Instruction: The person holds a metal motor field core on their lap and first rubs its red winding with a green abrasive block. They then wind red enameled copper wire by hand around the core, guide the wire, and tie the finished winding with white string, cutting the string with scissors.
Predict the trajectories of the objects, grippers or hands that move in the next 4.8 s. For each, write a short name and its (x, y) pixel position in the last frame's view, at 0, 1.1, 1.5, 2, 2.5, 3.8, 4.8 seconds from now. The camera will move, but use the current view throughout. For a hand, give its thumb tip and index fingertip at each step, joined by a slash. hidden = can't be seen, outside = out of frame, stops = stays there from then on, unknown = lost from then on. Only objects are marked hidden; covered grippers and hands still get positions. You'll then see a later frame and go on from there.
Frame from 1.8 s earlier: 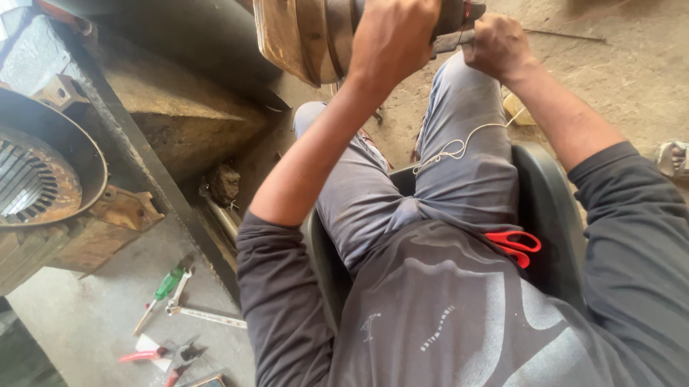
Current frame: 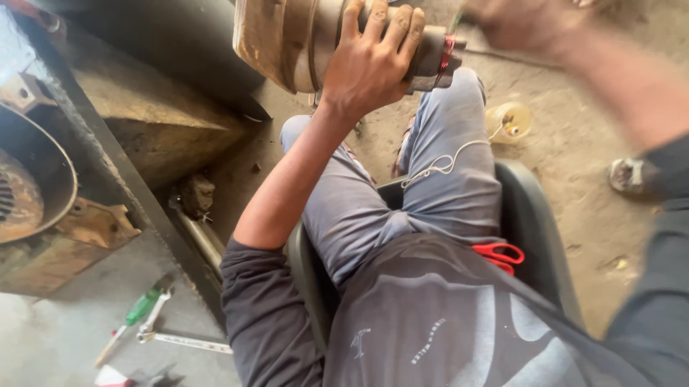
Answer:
green abrasive block: (461, 15) (420, 165) (439, 105) (464, 26) (453, 37) (458, 40) (410, 168)
red enameled copper wire: (447, 54) (445, 57) (444, 60) (446, 64) (440, 76) (444, 73) (443, 61)
left hand: (401, 67)/(417, 12) (402, 64)/(413, 9) (397, 68)/(414, 14) (402, 75)/(413, 19) (413, 77)/(415, 24) (400, 81)/(411, 28) (395, 69)/(406, 15)
right hand: (467, 28)/(472, 33) (433, 165)/(440, 160) (442, 81)/(444, 75) (473, 50)/(472, 41) (468, 72)/(466, 63) (472, 51)/(469, 51) (424, 171)/(429, 166)

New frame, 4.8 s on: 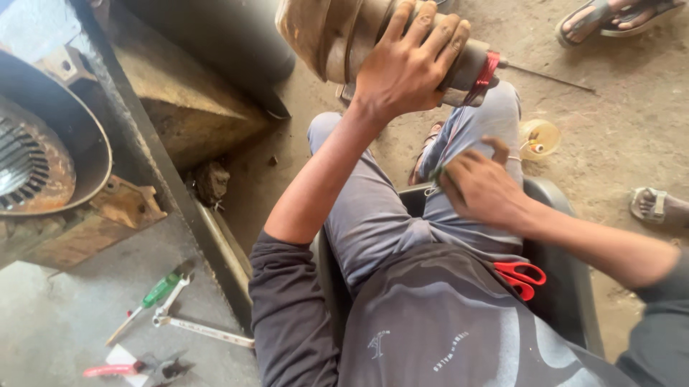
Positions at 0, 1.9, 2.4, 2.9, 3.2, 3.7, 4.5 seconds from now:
stepped metal core: (375, 45) (369, 51) (375, 60) (376, 60) (382, 57) (375, 57) (359, 53)
green abrasive block: (439, 174) (469, 153) (454, 135) (491, 52) (445, 154) (506, 36) (487, 86)
red enameled copper wire: (488, 71) (478, 76) (475, 79) (480, 85) (488, 76) (481, 88) (466, 79)
left hand: (440, 74)/(462, 22) (430, 73)/(455, 31) (428, 82)/(453, 36) (434, 86)/(460, 39) (438, 76)/(461, 34) (436, 89)/(461, 40) (426, 85)/(446, 32)
right hand: (454, 178)/(459, 174) (493, 164)/(498, 151) (460, 141)/(465, 138) (512, 64)/(505, 56) (454, 161)/(462, 164) (531, 50)/(529, 43) (516, 55)/(526, 45)

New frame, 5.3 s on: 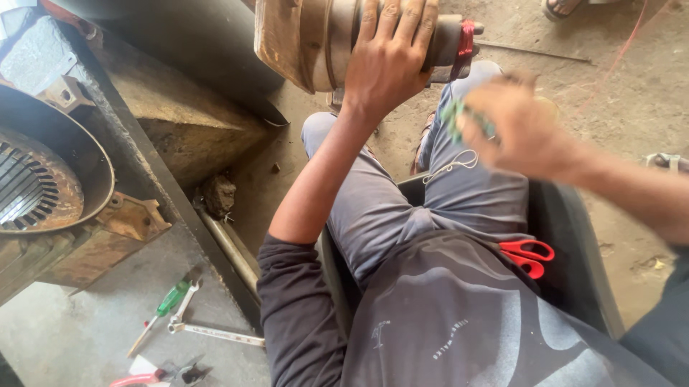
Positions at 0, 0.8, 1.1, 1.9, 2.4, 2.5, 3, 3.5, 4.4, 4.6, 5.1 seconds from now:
stepped metal core: (355, 43) (361, 51) (362, 43) (357, 39) (356, 44) (359, 43) (352, 46) (359, 39) (354, 41) (344, 37) (340, 40)
green abrasive block: (459, 118) (448, 14) (429, 179) (429, 164) (423, 127) (435, 163) (431, 99) hidden hidden (429, 121) hidden
red enameled copper wire: (465, 43) (472, 58) (473, 43) (464, 44) (450, 57) (458, 49) (453, 54) (453, 52) (447, 56) (438, 37) (435, 47)
left hand: (428, 62)/outside (435, 79)/(428, 39) (436, 71)/(433, 24) (427, 78)/(424, 28) (423, 85)/(422, 40) (429, 80)/(427, 32) (422, 82)/(420, 36) (426, 82)/(426, 31) (422, 89)/(421, 38) (418, 70)/(412, 20) (414, 78)/(407, 28)
right hand: (463, 124)/(469, 122) (471, 6)/(466, 4) (438, 170)/(439, 165) (455, 161)/(453, 152) (430, 128)/(437, 121) (449, 161)/(453, 151) (434, 97)/(435, 93) (487, 38)/(487, 21) (460, 35)/(455, 13) (436, 128)/(437, 124) (439, 42)/(435, 37)

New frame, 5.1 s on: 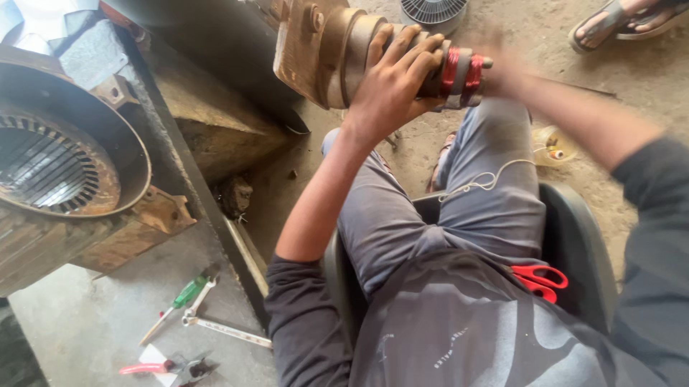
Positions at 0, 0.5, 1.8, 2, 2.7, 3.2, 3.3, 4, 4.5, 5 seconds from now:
stepped metal core: (371, 62) (376, 61) (382, 61) (378, 55) (360, 60) (375, 55) (377, 54) (380, 54) (384, 54) (372, 55)
green abrasive block: hidden hidden hidden (447, 158) (508, 104) (516, 111) (514, 111) (513, 48) (496, 69) (476, 81)
red enameled copper wire: (461, 73) hidden (471, 84) (469, 55) (451, 68) (455, 76) (454, 77) (453, 87) (458, 86) (449, 83)
left hand: (439, 103)/(437, 57) (442, 110)/(442, 62) (450, 106)/(449, 62) (454, 82)/(445, 41) (436, 91)/(451, 36) (448, 98)/(470, 42) (448, 99)/(471, 43) (446, 106)/(475, 53) (448, 109)/(477, 57) (437, 106)/(463, 51)

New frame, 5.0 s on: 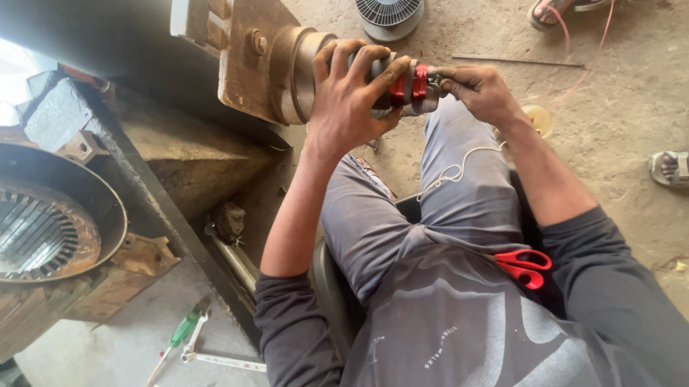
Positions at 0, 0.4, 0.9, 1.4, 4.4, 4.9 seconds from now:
stepped metal core: (321, 75) (319, 77) (315, 54) (342, 61) (339, 81) (346, 81)
green abrasive block: (435, 80) (424, 108) (413, 137) hidden hidden hidden
red enameled copper wire: (409, 85) (412, 83) (410, 49) (431, 77) (437, 82) (436, 84)
left hand: (395, 113)/(406, 58) (381, 113)/(401, 58) (389, 71)/(386, 13) (409, 89)/(408, 37) (406, 98)/(403, 56) (410, 100)/(406, 55)
right hand: (446, 86)/(437, 71) (415, 68)/(414, 52) (417, 143)/(421, 143) (468, 24)/(465, 12) (455, 26)/(451, 21) (477, 23)/(475, 12)

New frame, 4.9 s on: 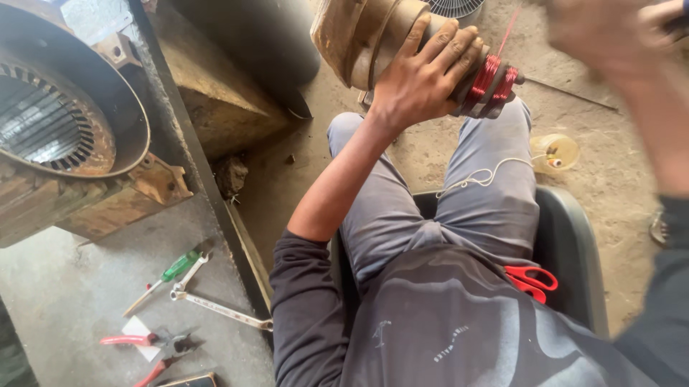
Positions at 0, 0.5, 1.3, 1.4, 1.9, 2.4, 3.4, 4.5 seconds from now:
stepped metal core: (407, 54) (406, 52) (407, 49) (409, 48) (415, 54) (411, 58) (420, 60) (413, 50)
green abrasive block: hidden hidden (445, 157) (441, 169) (456, 151) (449, 149) hidden (459, 135)
red enameled copper wire: (493, 82) (493, 79) (496, 68) (497, 67) (503, 76) (499, 77) (512, 82) (501, 74)
left hand: (465, 91)/(478, 41) (464, 88)/(479, 40) (461, 78)/(474, 29) (460, 78)/(475, 29) (465, 79)/(484, 34) (467, 83)/(478, 36) (474, 83)/(487, 44) (463, 90)/(478, 42)
right hand: (556, 28)/(556, 17) (555, 33)/(548, 29) (456, 161)/(455, 162) (467, 169)/(468, 168) (469, 160)/(475, 159) (456, 146)/(460, 137) (487, 113)/(488, 108) (466, 137)/(464, 132)

